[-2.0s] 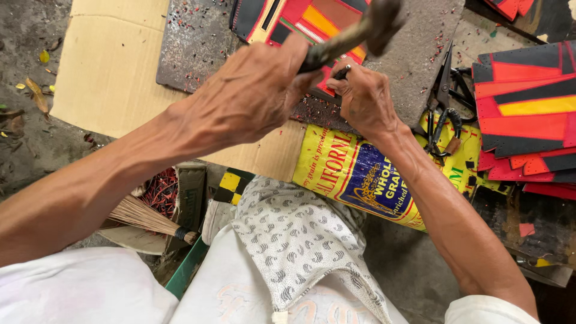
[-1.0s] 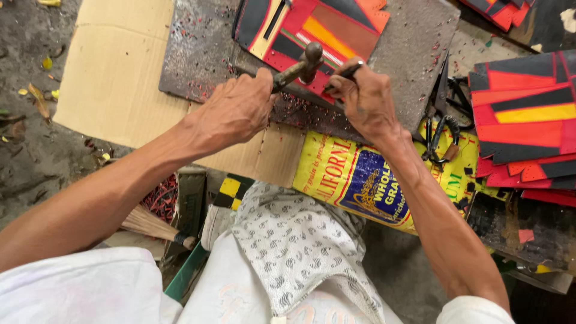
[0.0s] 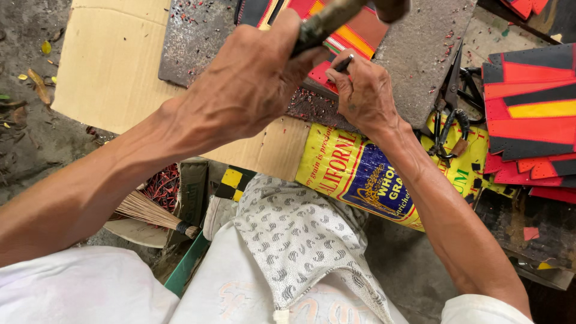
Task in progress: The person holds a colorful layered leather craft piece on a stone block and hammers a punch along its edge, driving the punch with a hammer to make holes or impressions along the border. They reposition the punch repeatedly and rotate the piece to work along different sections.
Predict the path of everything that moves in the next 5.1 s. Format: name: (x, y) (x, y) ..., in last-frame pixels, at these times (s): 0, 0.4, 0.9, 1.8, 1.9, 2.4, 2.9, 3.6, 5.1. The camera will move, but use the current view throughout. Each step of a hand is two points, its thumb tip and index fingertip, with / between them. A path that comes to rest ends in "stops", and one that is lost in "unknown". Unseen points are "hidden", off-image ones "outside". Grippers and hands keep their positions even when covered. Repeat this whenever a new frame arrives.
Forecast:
ball-peen hammer: (335, 18) (341, 34) (313, 39) outside outside outside outside outside (278, 0)
black metal hole punch: (341, 66) (339, 65) (339, 62) (405, 97) (408, 106) (414, 98) (417, 100) (320, 36) (303, 41)
colorful patchwork leather panel with zipper: (347, 31) (347, 31) (347, 31) (346, 32) (352, 34) (353, 31) (353, 33) (362, 20) (358, 14)
left hand: (311, 63)/(281, 56) (320, 67)/(289, 54) (299, 65)/(277, 53) (279, 2)/outside outside (300, 4)/outside (295, 18)/outside (304, 17)/outside (266, 22)/(240, 11)
right hand: (331, 68)/(338, 70) (329, 71)/(339, 67) (327, 71)/(334, 65) (411, 73)/(400, 91) (411, 91)/(394, 102) (422, 84)/(405, 92) (424, 88)/(413, 95) (313, 32)/(314, 37) (290, 41)/(302, 48)

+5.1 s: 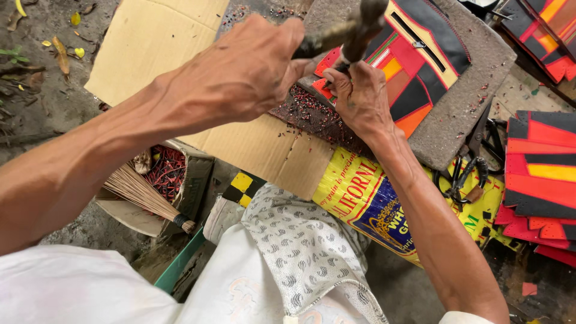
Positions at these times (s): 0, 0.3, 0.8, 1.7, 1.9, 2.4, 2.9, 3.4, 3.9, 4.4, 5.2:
ball-peen hammer: (331, 38) (344, 21) (330, 39) (294, 70) (296, 74) (297, 73) (297, 73) (354, 35) (332, 55) (318, 68) (316, 82)
black metal hole punch: (338, 69) (338, 64) (335, 68) (338, 70) (345, 67) (353, 75) (351, 76) (347, 73) (347, 69) (360, 70) (373, 85)
left hand: (316, 56)/(292, 40) (330, 41)/(310, 26) (320, 65)/(286, 59) (279, 92)/(257, 90) (278, 98)/(257, 93) (281, 99)/(260, 89) (280, 98)/(258, 92) (336, 61)/(313, 45) (317, 48)/(336, 9) (304, 91)/(279, 89) (297, 107)/(275, 102)
right hand: (327, 67)/(336, 75) (323, 66)/(338, 73) (321, 69)/(328, 68) (327, 72)/(335, 73) (333, 62)/(344, 73) (345, 74)/(347, 79) (338, 75)/(344, 81) (333, 75)/(343, 80) (334, 73)/(342, 81) (352, 74)/(352, 79) (361, 84)/(363, 89)

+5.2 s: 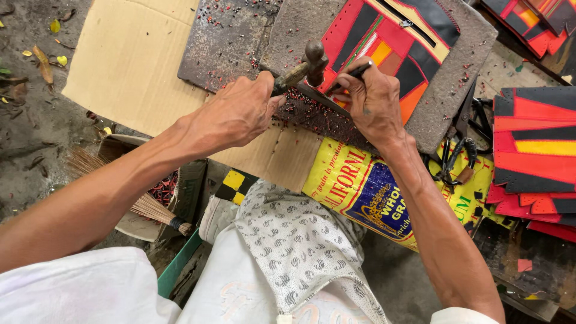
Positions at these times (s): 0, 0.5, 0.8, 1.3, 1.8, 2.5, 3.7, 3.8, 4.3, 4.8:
ball-peen hammer: (295, 75) (335, 21) (348, 26) (301, 15) (297, 67) (296, 69) (339, 18) (310, 10) (308, 78) (314, 86)
black metal hole punch: (353, 74) (346, 75) (341, 73) (340, 71) (351, 70) (356, 78) (346, 75) (347, 75) (359, 70) (394, 77)
left hand: (279, 101)/(256, 98) (306, 64)/(279, 59) (324, 64)/(305, 42) (335, 24)/(320, 29) (280, 92)/(258, 90) (278, 97)/(256, 92) (334, 47)/(319, 42) (337, 50)/(321, 46) (288, 100)/(270, 91) (278, 106)/(275, 103)
right hand: (341, 74)/(344, 79) (332, 74)/(339, 76) (332, 75)/(339, 75) (329, 73)/(338, 75) (337, 68)/(344, 74) (348, 75)/(350, 79) (337, 75)/(345, 79) (337, 77)/(346, 81) (349, 66)/(351, 76) (389, 69)/(385, 77)

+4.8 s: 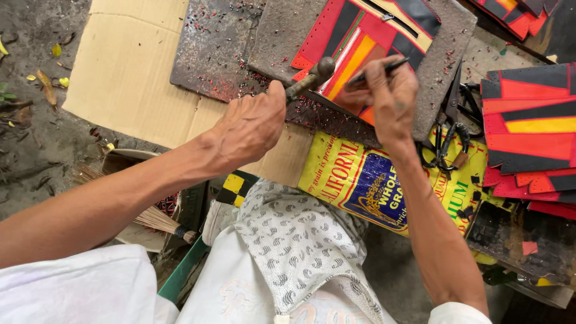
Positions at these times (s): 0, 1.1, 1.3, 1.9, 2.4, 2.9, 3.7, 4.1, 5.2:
ball-peen hammer: (302, 86) (301, 85) (300, 86) (274, 57) (324, 55) (322, 53) (294, 50) (295, 48) (335, 29)
black metal hole punch: (378, 71) (360, 85) (356, 85) (354, 88) (428, 97) (352, 89) (349, 85) (347, 82) (337, 70)
left hand: (269, 107)/(266, 105) (268, 112)/(263, 105) (269, 115)/(263, 104) (282, 101)/(265, 88) (317, 96)/(309, 72) (307, 91)/(304, 67) (297, 90)/(297, 70) (299, 87)/(298, 69) (316, 70)/(288, 55)
right hand: (373, 64)/(370, 73) (349, 80)/(350, 84) (346, 84)/(349, 88) (342, 85)/(345, 94) (431, 85)/(429, 91) (349, 85)/(349, 88) (339, 82)/(342, 87) (336, 81)/(341, 84) (328, 71)/(335, 75)

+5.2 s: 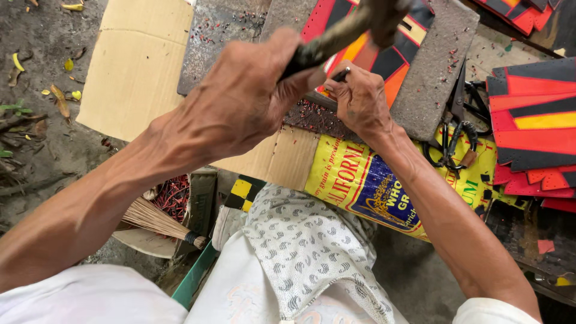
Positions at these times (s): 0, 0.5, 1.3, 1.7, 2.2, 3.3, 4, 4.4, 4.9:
ball-peen hammer: (335, 40) (317, 54) (309, 53) (324, 41) (317, 49) (290, 79) (314, 28) (319, 12) (296, 54)
left hand: (318, 79)/(291, 66) (302, 86)/(287, 76) (296, 82)/(280, 75) (304, 80)/(281, 70) (310, 68)/(287, 58) (279, 103)/(256, 102) (299, 63)/(281, 57) (317, 30)/(320, 21) (279, 77)/(261, 78)
right hand: (331, 77)/(338, 80) (326, 78)/(334, 80) (332, 72)/(338, 75) (324, 75)/(339, 81) (318, 77)/(325, 74) (338, 74)/(342, 81) (334, 76)/(339, 83) (330, 80)/(342, 86) (334, 70)/(344, 77)

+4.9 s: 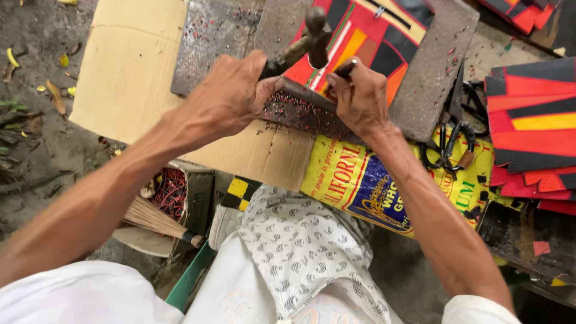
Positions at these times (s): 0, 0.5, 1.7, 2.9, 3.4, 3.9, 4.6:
ball-peen hammer: (292, 54) (257, 30) (319, 28) outside (333, 13) outside (296, 62)
black metal hole punch: (343, 71) (416, 87) (380, 41) (345, 55) (338, 55) (335, 53) (354, 44)
colorful patchwork leather panel with zipper: (364, 40) (346, 48) (360, 29) (362, 13) stops
left hand: (275, 78)/(257, 78) (261, 67)/(243, 53) (306, 75)/(299, 30) (285, 25)/(256, 36) (314, 51)/(286, 50) (307, 26)/(292, 15) (273, 86)/(260, 83)
right hand: (331, 70)/(341, 77) (420, 77)/(416, 83) (378, 17)/(373, 34) (336, 52)/(340, 56) (325, 55)/(334, 60) (325, 52)/(332, 56) (337, 41)/(343, 50)

